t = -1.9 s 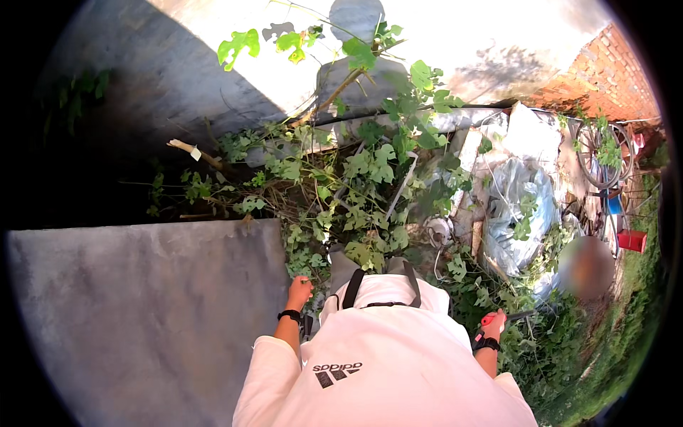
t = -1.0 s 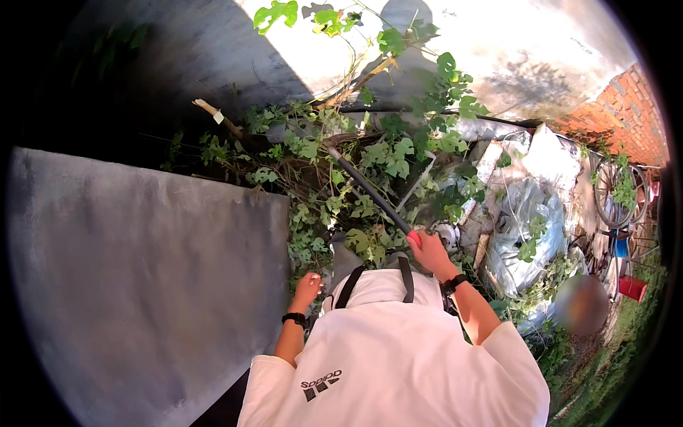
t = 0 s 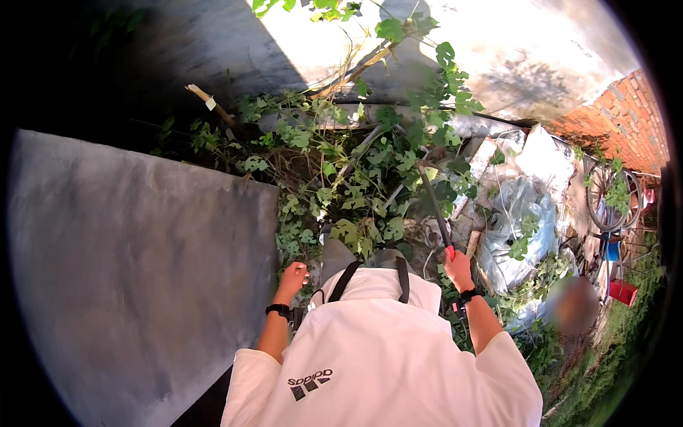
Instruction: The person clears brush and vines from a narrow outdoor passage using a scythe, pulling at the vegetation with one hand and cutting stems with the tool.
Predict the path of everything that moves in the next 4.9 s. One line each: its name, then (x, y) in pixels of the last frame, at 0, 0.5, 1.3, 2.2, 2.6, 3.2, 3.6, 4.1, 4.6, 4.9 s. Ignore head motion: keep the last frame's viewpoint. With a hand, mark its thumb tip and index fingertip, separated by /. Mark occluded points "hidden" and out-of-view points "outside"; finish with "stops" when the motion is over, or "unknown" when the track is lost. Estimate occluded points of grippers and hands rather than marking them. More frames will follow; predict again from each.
scythe with black shaft and red grip: (435, 208) (436, 220) (407, 236) (438, 327) (424, 300) (417, 298) (417, 290) (429, 291) (420, 206) (403, 134)
stem with yellow-green leaves: (357, 222) (357, 222) (357, 222) (399, 213) (568, 298) hidden hidden hidden hidden hidden
long leafy green branch: (306, 153) (306, 153) (306, 153) (306, 153) (306, 153) (314, 124) (347, 119) hidden hidden hidden
thin trailing vine: hidden hidden hidden hidden hidden hidden hidden hidden (333, 163) (318, 185)
tall stem with lobed green leaves: (445, 94) (445, 94) (445, 94) (445, 94) (445, 94) (445, 94) (445, 94) (445, 94) (445, 94) (426, 77)
left hand: (305, 267)/(306, 268) (291, 320)/(292, 320) (319, 251)/(315, 261) (433, 239)/(433, 254) (510, 405)/(506, 405) (365, 171)/(368, 178) (462, 205)/(470, 212) (511, 368)/(511, 365) (294, 198)/(295, 200) (274, 269)/(271, 268)
right hand: (447, 250)/(451, 258) (438, 236)/(436, 248) (418, 263)/(424, 274) (432, 344)/(434, 350) (413, 338)/(414, 346) (418, 331)/(421, 341) (418, 332)/(419, 340) (424, 311)/(422, 319) (424, 251)/(428, 264) (414, 168)/(421, 182)

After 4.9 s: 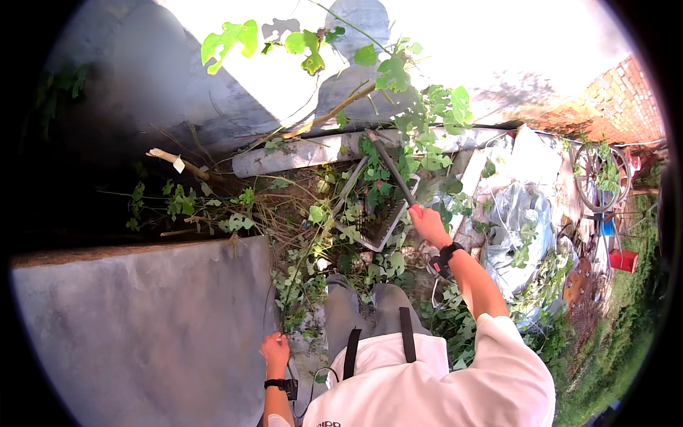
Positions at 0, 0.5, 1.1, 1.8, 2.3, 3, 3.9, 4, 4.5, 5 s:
scythe with black shaft and red grip: (396, 176) (502, 312) (445, 290) (369, 203) (397, 231) (411, 231) (415, 246) (416, 248) (434, 250) (451, 263)
thin trailing vine: (312, 243) (303, 297) (292, 347) hidden hidden hidden hidden hidden hidden hidden
tall stem with lobed green leaves: (429, 126) (423, 211) (423, 211) (423, 211) (421, 169) (441, 188) stops
left hand: (284, 337)/(280, 335) (294, 377)/(291, 376) outside (350, 425)/(350, 425) (315, 416)/(317, 414) (319, 380)/(322, 377) (299, 405)/(302, 402) (300, 406)/(302, 403) (309, 381)/(312, 378) (326, 363)/(324, 362)
right hand: (413, 212)/(421, 224) (494, 326)/(494, 334) (450, 308)/(454, 319) (398, 233)/(409, 240) (413, 252)/(421, 255) (423, 258)/(431, 266) (420, 244)/(418, 251) (420, 248)/(419, 254) (434, 267)/(438, 273) (454, 290)/(456, 296)

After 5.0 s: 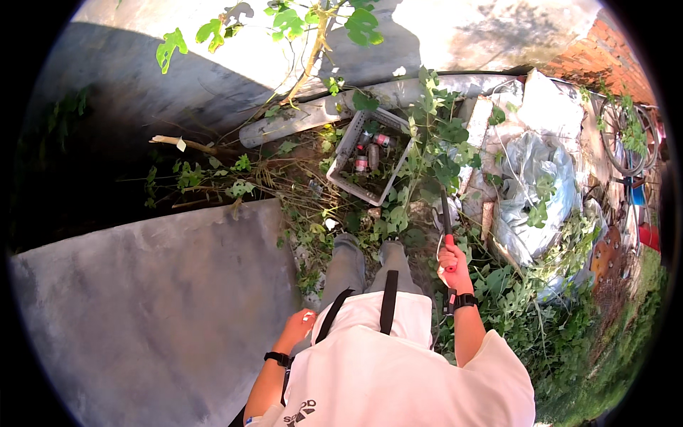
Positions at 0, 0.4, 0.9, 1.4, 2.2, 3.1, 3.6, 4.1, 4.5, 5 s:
scythe with black shaft and red grip: (445, 213) (450, 245) (450, 230) (469, 173) (349, 194) (339, 201) (327, 209) (318, 184) (292, 168) (279, 179)
tall stem with lobed green leaves: (432, 139) (432, 139) (400, 174) (304, 293) hidden hidden hidden hidden hidden hidden
left hand: (313, 316)/(314, 316) (365, 235)/(355, 240) (356, 237)/(359, 242) (285, 396)/(285, 397) (348, 382)/(348, 384) (187, 304)/(186, 275) (200, 307)/(198, 286) (331, 348)/(331, 345) (311, 317)/(317, 316) (306, 300)/(312, 301)
right hand: (449, 244)/(452, 252) (454, 302)/(460, 304) (444, 312)/(450, 311) (448, 234)/(457, 237) (380, 248)/(386, 243) (376, 252)/(383, 248) (371, 257)/(376, 253) (375, 266)/(380, 260) (323, 213)/(336, 218) (303, 207)/(319, 217)

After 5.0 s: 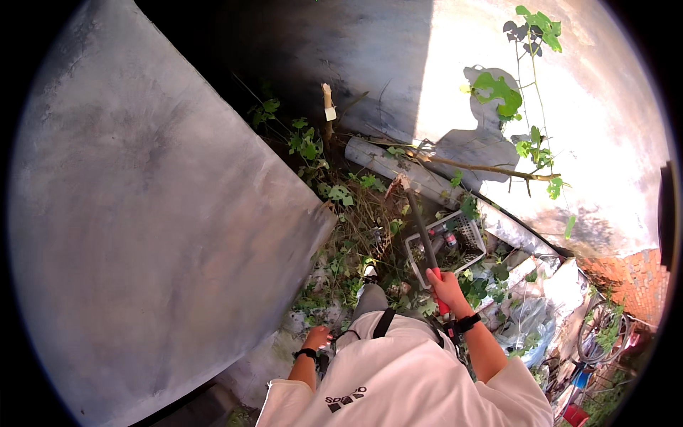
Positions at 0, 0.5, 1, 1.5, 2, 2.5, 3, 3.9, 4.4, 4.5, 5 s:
scythe with black shaft and red grip: (423, 235) (375, 154) (360, 145) (398, 64) (349, 136) (353, 130) (347, 125) (344, 144) (345, 140) (341, 142) (348, 145)
left hand: (329, 327)/(331, 330) (321, 284)/(325, 285) (320, 300)/(322, 303) (310, 304)/(314, 308) (317, 324)/(321, 325) (317, 305)/(321, 308) (319, 298)/(321, 298) (367, 211)/(364, 219) (356, 213)/(352, 216) (357, 211)/(353, 215) (363, 211)/(358, 210)
right hand: (429, 270)/(433, 285) (379, 176)/(381, 196) (354, 163)/(355, 180) (379, 118)/(380, 133) (356, 163)/(363, 181) (355, 165)/(362, 166) (356, 154)/(357, 170) (343, 174)/(345, 181) (331, 148)/(336, 164) (330, 151)/(335, 166) (337, 153)/(342, 169)

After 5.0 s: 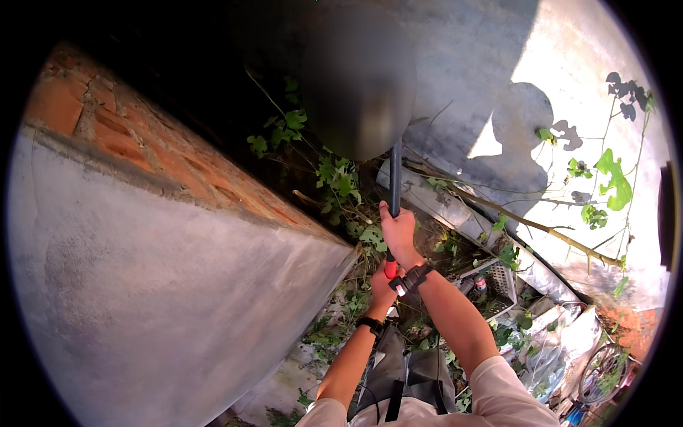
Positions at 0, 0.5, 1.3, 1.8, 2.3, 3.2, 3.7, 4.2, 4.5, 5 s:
scythe with black shaft and red grip: (395, 187) (465, 159) (409, 149) (395, 190) (381, 188) (402, 197) (400, 193) (400, 179) (399, 185) (398, 196)
left hand: (402, 271)/(396, 267) (405, 232)/(400, 231) (400, 248)/(396, 249) (415, 272)/(412, 269) (402, 271)/(392, 262) (417, 274)/(410, 270) (417, 269)/(404, 259) (381, 296)/(383, 292) (362, 349)/(361, 346) (376, 353)/(375, 350)
right hand: (383, 202)/(386, 222) (397, 186)/(397, 208) (390, 193)/(393, 208) (389, 205)/(395, 215) (371, 205)/(380, 209) (397, 204)/(402, 215) (391, 204)/(394, 214) (396, 208)/(402, 218) (397, 227)/(403, 240) (402, 242)/(409, 248)

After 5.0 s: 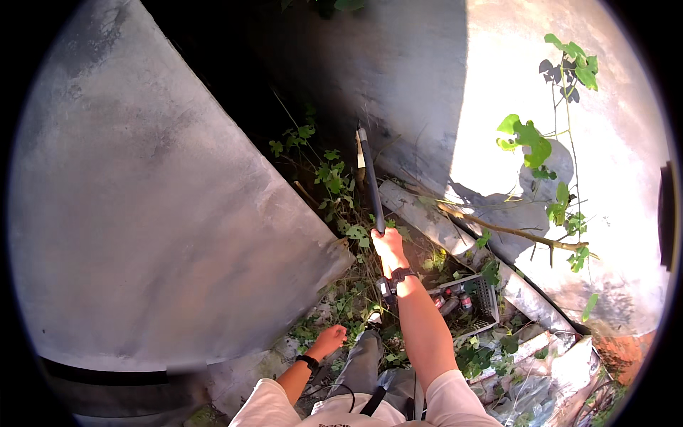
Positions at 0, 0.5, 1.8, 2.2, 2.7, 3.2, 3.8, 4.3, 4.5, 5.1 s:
scythe with black shaft and red grip: (372, 192) (382, 189) (383, 181) (375, 166) (380, 163) (384, 165) (378, 171) (379, 178) (385, 180) (380, 182)
left hand: (343, 333)/(344, 333) (298, 396)/(298, 397) (195, 138)/(191, 127) (199, 134)/(194, 124) (192, 134)/(187, 118) (189, 135)/(183, 120) (195, 127)/(182, 116) (190, 136)/(184, 120) stops
right hand: (372, 229)/(380, 238) (389, 218)/(396, 231) (391, 190)/(397, 215) (384, 175)/(389, 198) (389, 175)/(390, 198) (388, 176)/(392, 202) (383, 184)/(388, 210) (384, 191)/(384, 217) (388, 189)/(389, 216) (383, 192)/(387, 218)

